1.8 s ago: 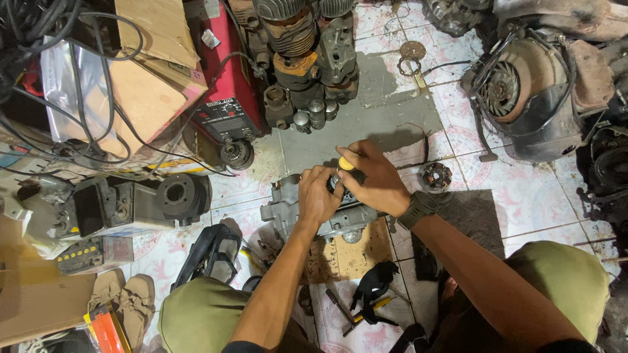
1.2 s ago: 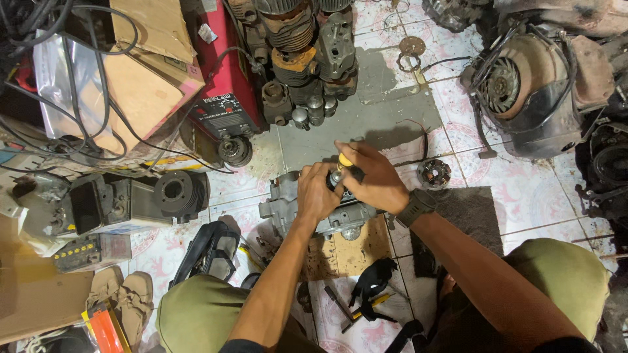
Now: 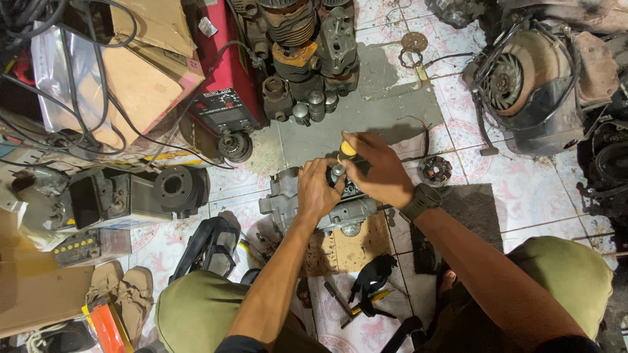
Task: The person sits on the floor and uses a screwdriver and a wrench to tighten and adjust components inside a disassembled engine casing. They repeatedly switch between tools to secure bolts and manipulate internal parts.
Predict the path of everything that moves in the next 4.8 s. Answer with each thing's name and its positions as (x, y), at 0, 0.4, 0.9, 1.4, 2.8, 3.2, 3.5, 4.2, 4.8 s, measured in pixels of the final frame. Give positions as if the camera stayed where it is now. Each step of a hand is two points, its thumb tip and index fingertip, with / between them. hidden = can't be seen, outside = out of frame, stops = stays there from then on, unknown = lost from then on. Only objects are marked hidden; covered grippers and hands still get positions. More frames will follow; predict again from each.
yellow-handled screwdriver: (347, 149) (375, 133) (385, 191) (429, 199) (470, 208) (468, 206) (474, 202) (473, 200) (477, 186)
small round metal washer: (338, 172) (347, 179) (367, 194) (408, 202) (445, 212) (449, 214) (447, 210) (447, 212) (457, 198)
slim metal wrench: (331, 177) (338, 187) (350, 202) (388, 209) (425, 220) (428, 219) (427, 218) (426, 220) (406, 193)
left hand: (342, 180)/(336, 165) (352, 186)/(351, 176) (368, 206)/(360, 183) (412, 213)/(403, 189) (443, 221)/(439, 200) (445, 222)/(441, 197) (438, 219)/(437, 195) (448, 224)/(443, 195) (403, 199)/(405, 190)
right hand: (345, 163)/(340, 135) (367, 146)/(368, 119) (372, 196)/(370, 187) (418, 199)/(415, 198) (458, 208)/(446, 205) (453, 208)/(446, 204) (461, 204)/(454, 197) (460, 203)/(454, 195) (463, 188)/(465, 183)

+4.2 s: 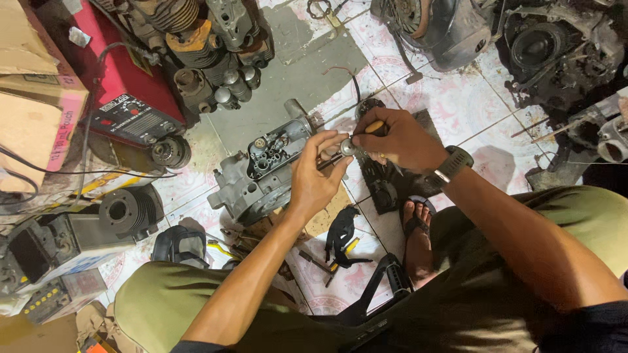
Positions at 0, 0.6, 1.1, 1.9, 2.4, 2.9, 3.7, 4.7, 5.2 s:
yellow-handled screwdriver: (372, 127) (391, 114) (397, 152) (386, 141) (383, 139) (403, 138) (381, 141) (315, 99) (292, 139)
small round metal washer: (347, 147) (375, 132) hidden hidden hidden (377, 146) stops
slim metal wrench: (330, 161) (320, 142) (338, 144) (375, 145) (357, 144) (357, 145) (358, 142) (297, 146) (251, 153)
left hand: (352, 158)/(336, 132) (320, 149)/(318, 140) (324, 147)/(320, 140) (373, 148)/(375, 142) (358, 146)/(360, 139) (358, 147)/(361, 141) (357, 142)/(363, 138) (299, 150)/(301, 140) (264, 157)/(247, 138)
right hand: (361, 135)/(355, 129) (378, 120)/(380, 115) (393, 157)/(399, 156) (384, 146)/(385, 142) (382, 142)/(384, 136) (397, 138)/(402, 139) (376, 143)/(377, 140) (311, 85)/(309, 75) (289, 138)/(298, 125)

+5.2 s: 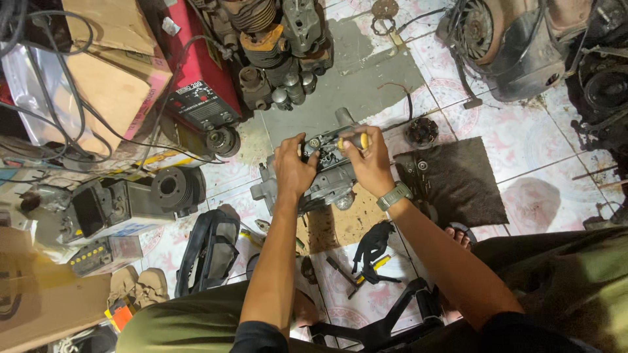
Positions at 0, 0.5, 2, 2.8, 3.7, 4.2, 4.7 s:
left hand: (317, 156)/(305, 137) (318, 153)/(309, 138) (315, 152)/(309, 140) (314, 152)/(309, 141) (315, 154)/(309, 140) (311, 149)/(309, 141) (305, 150)/(308, 145)
right hand: (347, 142)/(357, 130) (351, 142)/(361, 136) (341, 149)/(351, 140) (335, 144)/(335, 133) (339, 152)/(343, 140) (350, 145)/(354, 134) (356, 149)/(349, 139)

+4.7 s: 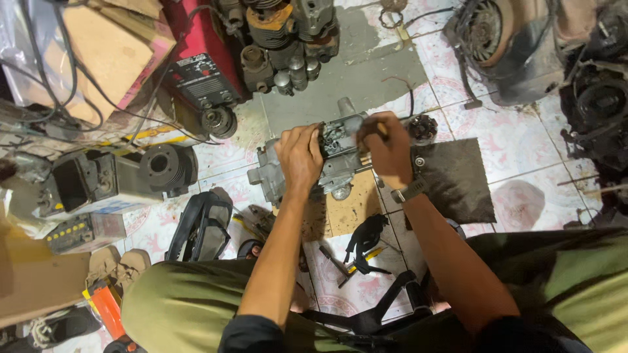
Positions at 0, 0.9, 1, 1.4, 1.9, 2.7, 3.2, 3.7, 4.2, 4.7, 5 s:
yellow-handled screwdriver: (376, 131) (461, 156) (459, 159) (436, 162) (432, 162) (450, 152) (418, 122) (369, 124) (353, 101) (334, 105) (333, 106)
slim metal wrench: (321, 137) (420, 159) (428, 161) (421, 169) (418, 169) (417, 175) (409, 158) (332, 131) (306, 129) (309, 120) (308, 121)
left hand: (316, 132)/(319, 128) (423, 162)/(424, 158) (430, 163)/(432, 159) (422, 174)/(422, 167) (418, 171)/(420, 165) (422, 178)/(422, 174) (419, 155)/(414, 150) (341, 138)/(339, 146) (306, 132)/(308, 126) (310, 126)/(312, 120) (309, 127)/(314, 117)
right hand: (370, 135)/(364, 124) (458, 151)/(454, 147) (451, 155)/(451, 153) (432, 161)/(431, 160) (428, 162)/(427, 159) (445, 153)/(448, 147) (413, 118)/(413, 119) (362, 131)/(370, 112) (349, 114)/(344, 98) (339, 111)/(335, 104) (338, 108)/(336, 106)

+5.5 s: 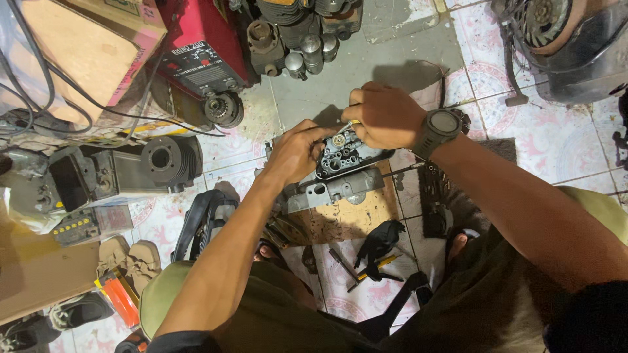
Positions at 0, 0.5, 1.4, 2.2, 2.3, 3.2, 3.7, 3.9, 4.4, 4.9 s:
yellow-handled screwdriver: (352, 123) (345, 122) (343, 115) (349, 116) (349, 117) (347, 118) (342, 126) (346, 123) (347, 119) (350, 116)
left hand: (322, 146)/(334, 134) (327, 149)/(333, 137) (331, 147)/(331, 134) (332, 147)/(330, 135) (333, 146)/(327, 140) (338, 147)/(327, 135) stops
right hand: (357, 128)/(357, 122) (356, 124)/(350, 123) (341, 129)/(350, 127) (348, 120)/(346, 129) (347, 125)/(345, 128) (343, 119)/(343, 126) (347, 117)/(349, 125) (347, 119)/(342, 129) stops

